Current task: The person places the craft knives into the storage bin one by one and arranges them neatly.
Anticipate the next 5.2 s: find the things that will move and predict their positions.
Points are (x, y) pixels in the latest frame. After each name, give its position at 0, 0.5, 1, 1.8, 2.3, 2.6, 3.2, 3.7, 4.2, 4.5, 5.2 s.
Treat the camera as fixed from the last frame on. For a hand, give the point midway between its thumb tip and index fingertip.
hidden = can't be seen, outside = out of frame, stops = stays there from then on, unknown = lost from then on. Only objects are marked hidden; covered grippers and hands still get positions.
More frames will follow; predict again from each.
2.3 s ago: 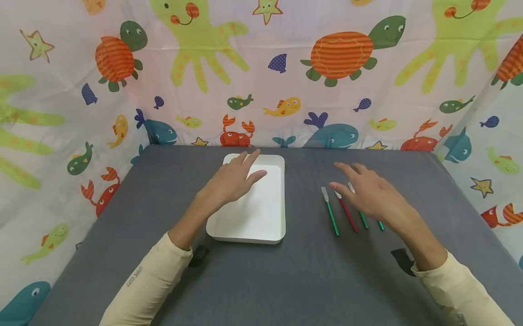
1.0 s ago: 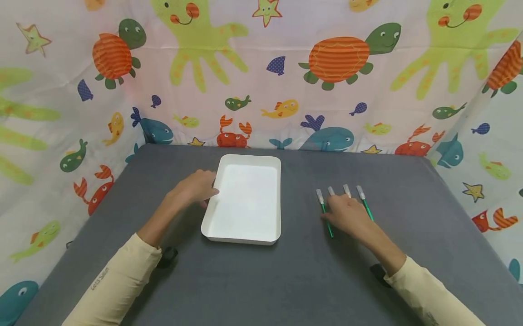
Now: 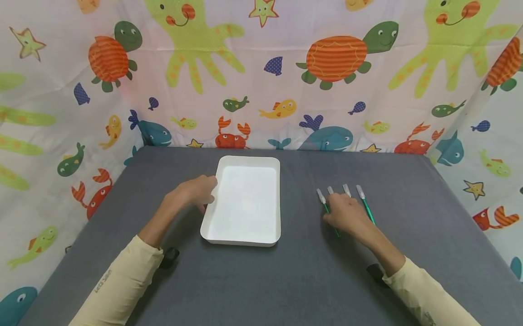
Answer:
green craft knife: (328, 214) (318, 205) (291, 198) (247, 202) (227, 211) (220, 216) (214, 217) stops
right hand: (331, 215) (318, 201) (291, 194) (247, 201) (228, 207) (223, 212) (217, 215) (221, 208) (256, 180) (303, 169) (355, 196)

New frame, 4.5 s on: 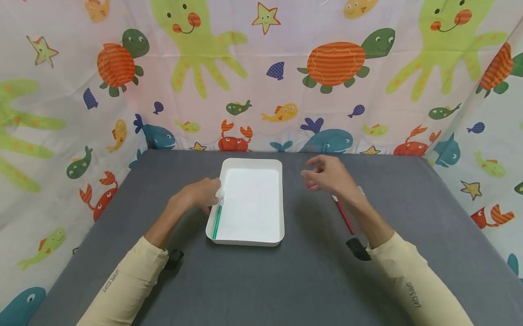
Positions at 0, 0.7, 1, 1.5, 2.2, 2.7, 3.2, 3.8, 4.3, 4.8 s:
green craft knife: (355, 208) (355, 208) (355, 208) (352, 208) (353, 206) (346, 197) (329, 193) (290, 196) (264, 200) (244, 213)
right hand: (305, 170) (356, 196) (353, 201) (349, 205) (352, 201) (344, 192) (328, 188) (290, 189) (263, 196) (245, 207)

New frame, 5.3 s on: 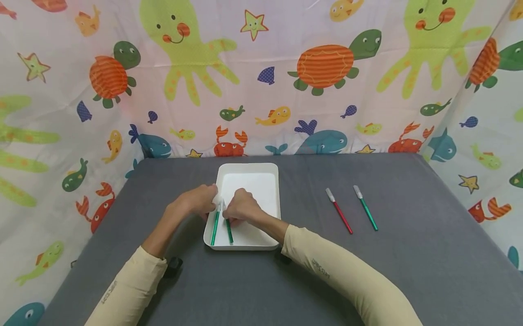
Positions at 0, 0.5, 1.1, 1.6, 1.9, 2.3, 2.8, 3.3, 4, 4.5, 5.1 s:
right hand: (230, 214) (227, 215) (230, 213) (249, 202) (271, 192) (303, 185) (337, 183) (368, 194) (366, 204) stops

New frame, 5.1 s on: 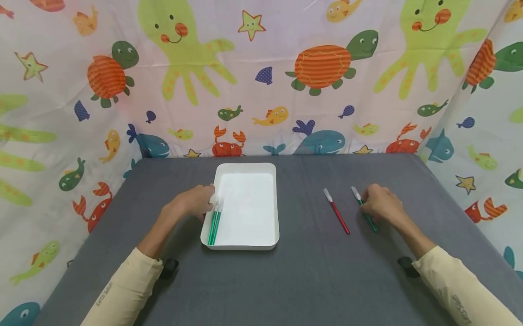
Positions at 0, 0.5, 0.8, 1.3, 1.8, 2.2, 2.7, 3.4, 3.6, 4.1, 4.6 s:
green craft knife: (364, 209) (357, 204) (347, 202) (325, 201) (274, 204) (242, 211) (230, 221) (220, 223) stops
right hand: (363, 207) (354, 200) (345, 199) (324, 196) (275, 200) (243, 208) (232, 218) (225, 222) (225, 222) (243, 211) (282, 196)

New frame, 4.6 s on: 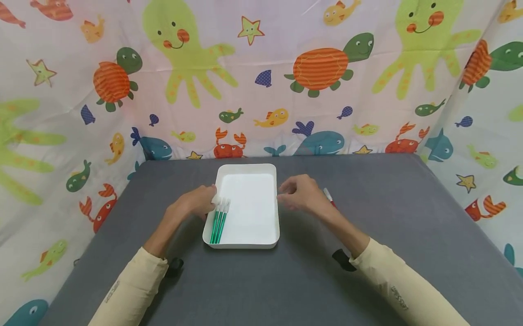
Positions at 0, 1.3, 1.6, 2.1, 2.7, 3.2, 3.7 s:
red craft knife: (337, 209) (336, 209) (335, 210) (332, 209) (308, 202) (265, 208) (243, 215)
right hand: (282, 195) (333, 207) (334, 208) (329, 207) (306, 198) (264, 204) (242, 211)

